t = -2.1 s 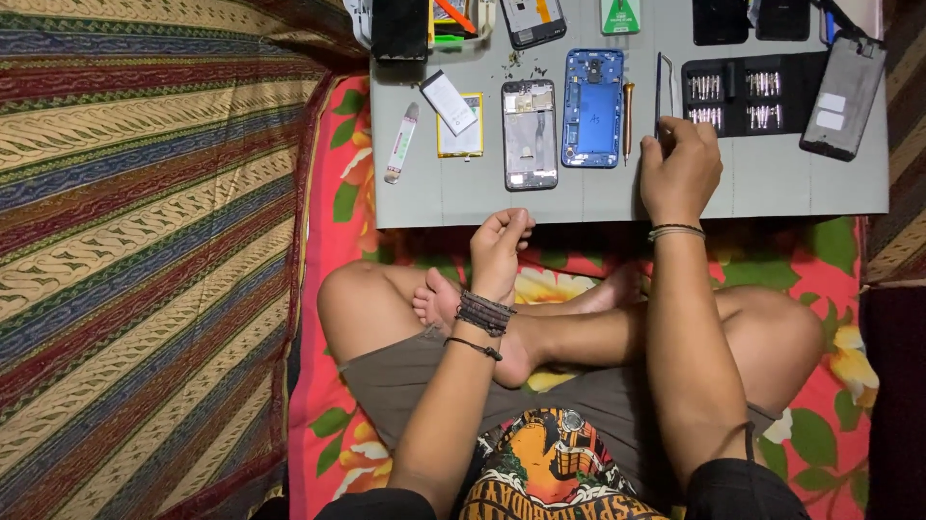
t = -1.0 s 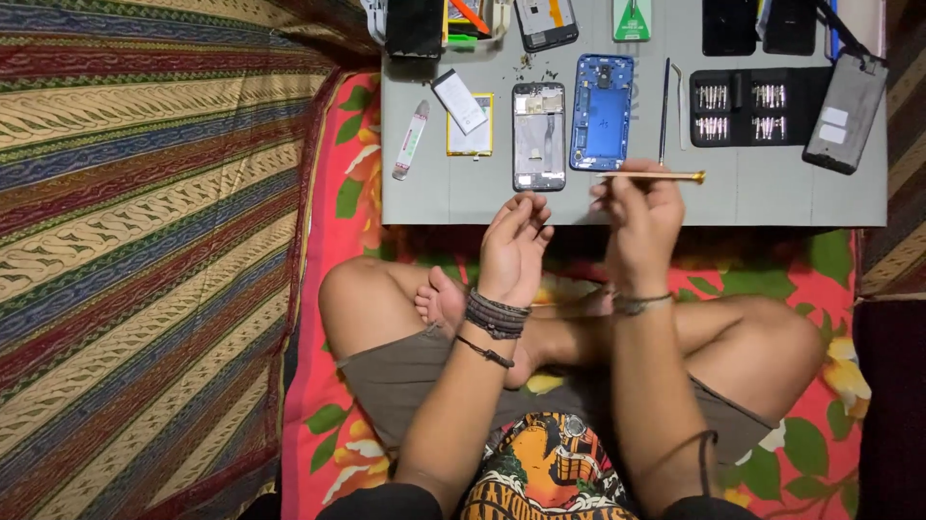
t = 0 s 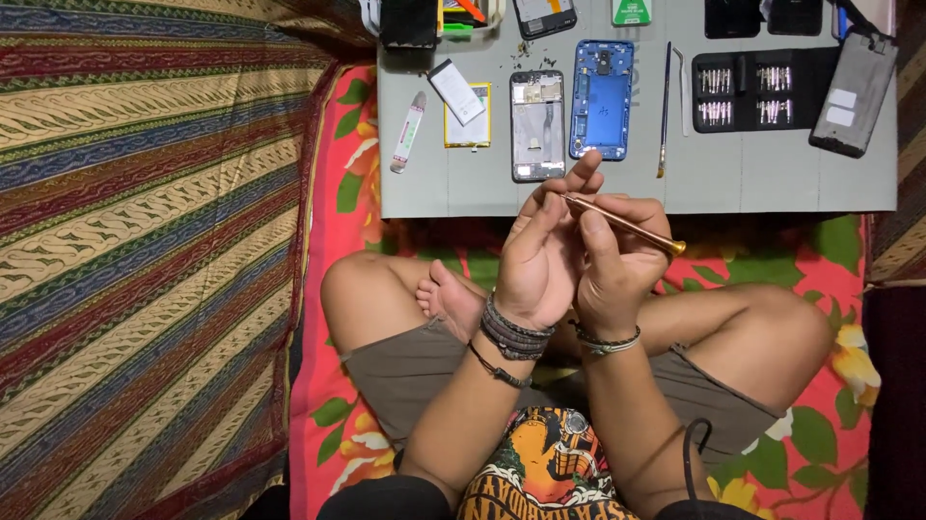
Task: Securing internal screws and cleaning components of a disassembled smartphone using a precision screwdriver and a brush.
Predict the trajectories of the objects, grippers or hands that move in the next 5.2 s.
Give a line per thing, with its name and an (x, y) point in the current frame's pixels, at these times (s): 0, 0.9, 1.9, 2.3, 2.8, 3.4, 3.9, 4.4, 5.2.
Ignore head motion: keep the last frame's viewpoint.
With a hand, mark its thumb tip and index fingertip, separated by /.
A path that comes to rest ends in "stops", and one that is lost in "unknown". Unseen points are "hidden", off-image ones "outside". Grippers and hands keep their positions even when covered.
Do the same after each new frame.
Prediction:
copper precision screwdriver with gold cap: (625, 222) (627, 224) (626, 220) (621, 218) (644, 181) (621, 166) (614, 170) (608, 171) (602, 169)
left hand: (554, 199)/(563, 188) (559, 201)/(567, 196) (562, 206)/(573, 196) (563, 203)/(576, 191) (527, 184)/(517, 154) (540, 191)/(528, 164) (541, 193)/(523, 164) (541, 195)/(523, 166) (541, 195)/(526, 172)
right hand: (597, 208)/(606, 203) (597, 210)/(604, 208) (613, 203)/(602, 219) (612, 203)/(600, 218) (633, 163)/(629, 175) (597, 157)/(601, 161) (585, 167)/(590, 170) (578, 169)/(585, 171) (569, 169)/(581, 171)

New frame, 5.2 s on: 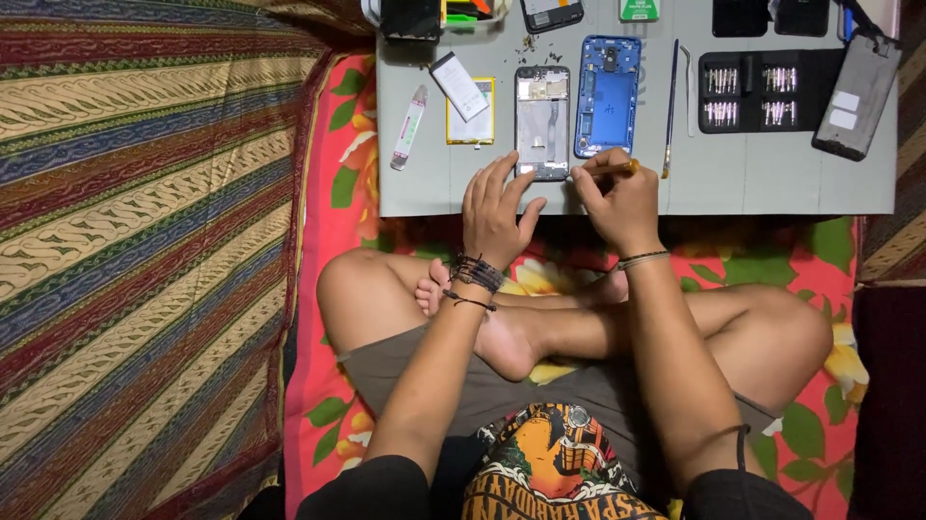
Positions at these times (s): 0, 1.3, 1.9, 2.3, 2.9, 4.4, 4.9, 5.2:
copper precision screwdriver with gold cap: (608, 172) (586, 154) (588, 158) (576, 162) (582, 157) stops
left hand: (546, 197)/(531, 173) (560, 180)/(562, 173) (548, 180)/(551, 156) (548, 178)/(550, 166) (572, 174)/(568, 168) (562, 181)/(571, 172) stops
right hand: (575, 171)/(587, 174) (572, 166)/(587, 165) (604, 148)/(600, 117) (585, 154)/(581, 132) (575, 153)/(582, 139) (579, 159)/(578, 161) (580, 161)/(578, 156) (585, 163)/(581, 163)

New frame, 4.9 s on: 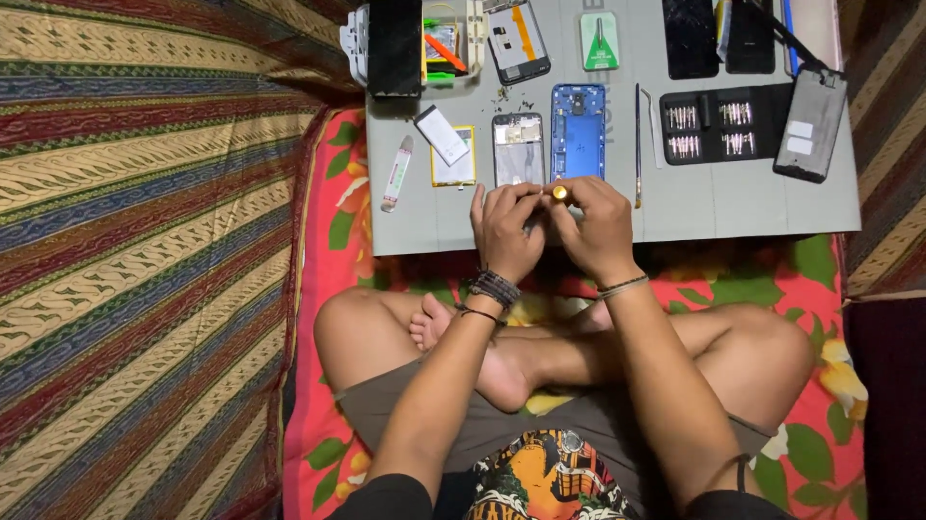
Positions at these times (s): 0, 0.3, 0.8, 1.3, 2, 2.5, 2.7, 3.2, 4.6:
copper precision screwdriver with gold cap: (554, 196) (552, 191) (548, 193) (549, 189) (554, 194) (619, 205) (621, 207) (655, 164) (623, 169)
gray phone midframe: (518, 162) (518, 162) (518, 162) (518, 162) (518, 162) (518, 162) (513, 161) (517, 154) (525, 113)
left hand: (541, 211)/(545, 204) (538, 211)/(544, 204) (536, 212)/(543, 208) (537, 212)/(541, 210) (529, 219)/(531, 201) (528, 215)/(525, 189) (528, 211)/(524, 185) (556, 197)/(551, 164) (555, 181)/(547, 175)
right hand: (550, 197)/(548, 192) (555, 198)/(552, 199) (544, 196)/(545, 196) (551, 200)/(550, 189) (550, 199)/(558, 194) (641, 193)/(638, 197) (640, 198)/(638, 197) (674, 155)/(674, 157) (637, 158)/(637, 159)

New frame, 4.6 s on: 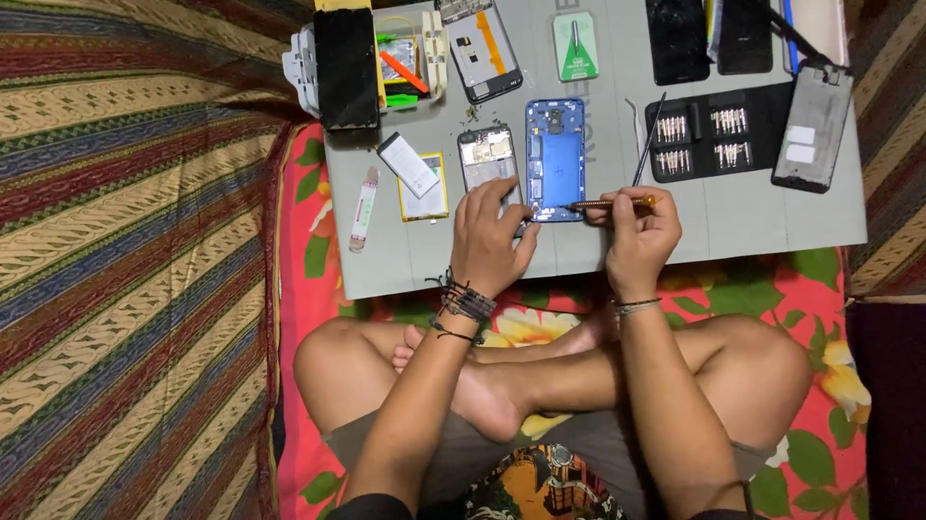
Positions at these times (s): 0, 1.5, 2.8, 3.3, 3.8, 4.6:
left hand: (536, 221)/(526, 215) (457, 212)/(470, 203) (459, 210)/(470, 206) (513, 214)/(510, 209) (545, 200)/(537, 184) (544, 201)/(537, 187)

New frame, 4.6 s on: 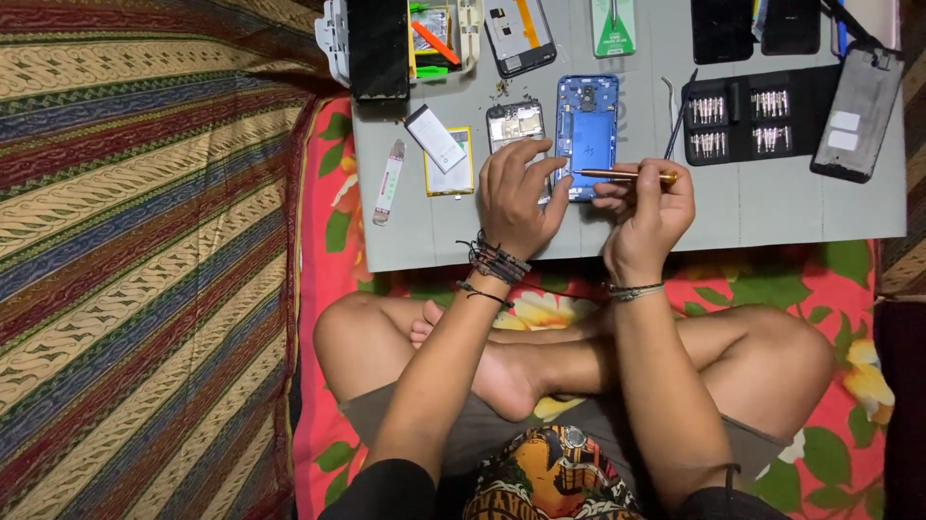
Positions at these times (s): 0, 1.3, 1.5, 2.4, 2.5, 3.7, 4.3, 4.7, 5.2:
copper precision screwdriver with gold cap: (627, 175) (628, 186) (631, 191) (627, 208) stops
thin blue-handled brush: (677, 124) (677, 124) (677, 124) (650, 131) (674, 127) (719, 363) (761, 364) (785, 360) (756, 367)
left hand: (571, 175)/(565, 161) (569, 169)/(557, 173) (571, 170)/(557, 175) (570, 175)/(557, 182) (568, 174)/(554, 185) (574, 249)/(596, 246) (570, 250)/(597, 266) (572, 263)/(603, 285) (579, 276)/(601, 306)
right hand: (658, 167)/(650, 165) (617, 191)/(624, 180) (617, 200)/(624, 183) (667, 189)/(680, 161) (676, 188)/(692, 160) (627, 297)/(637, 285) (631, 291)/(633, 271) (632, 293)/(631, 279) (640, 281)/(639, 268)

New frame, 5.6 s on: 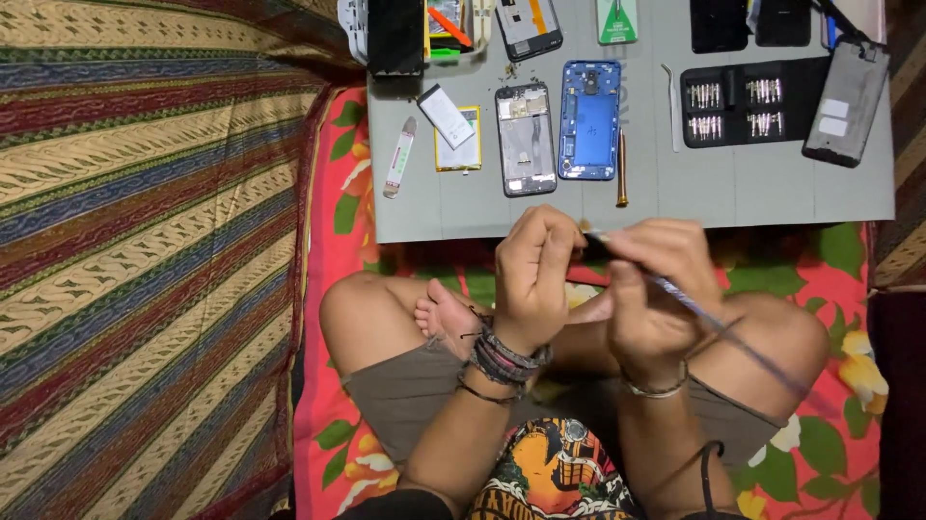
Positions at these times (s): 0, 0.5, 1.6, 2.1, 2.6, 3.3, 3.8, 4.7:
thin blue-handled brush: (697, 309) (682, 331) (706, 299) (657, 271) (656, 266) (679, 252) (663, 201) (643, 126)
left hand: (564, 223)/(581, 252) (553, 220)/(575, 237) (578, 232)/(581, 246) (541, 215)/(554, 234) (529, 211)/(529, 219) (558, 244)/(550, 244) (539, 203)/(544, 214) (488, 142)/(497, 148)
right hand: (605, 253)/(609, 241) (587, 270)/(580, 264) (612, 251)/(606, 245) (577, 231)/(568, 224) (584, 232)/(575, 227) (593, 246)/(598, 247) (628, 199)/(631, 196) (620, 169)/(627, 151)

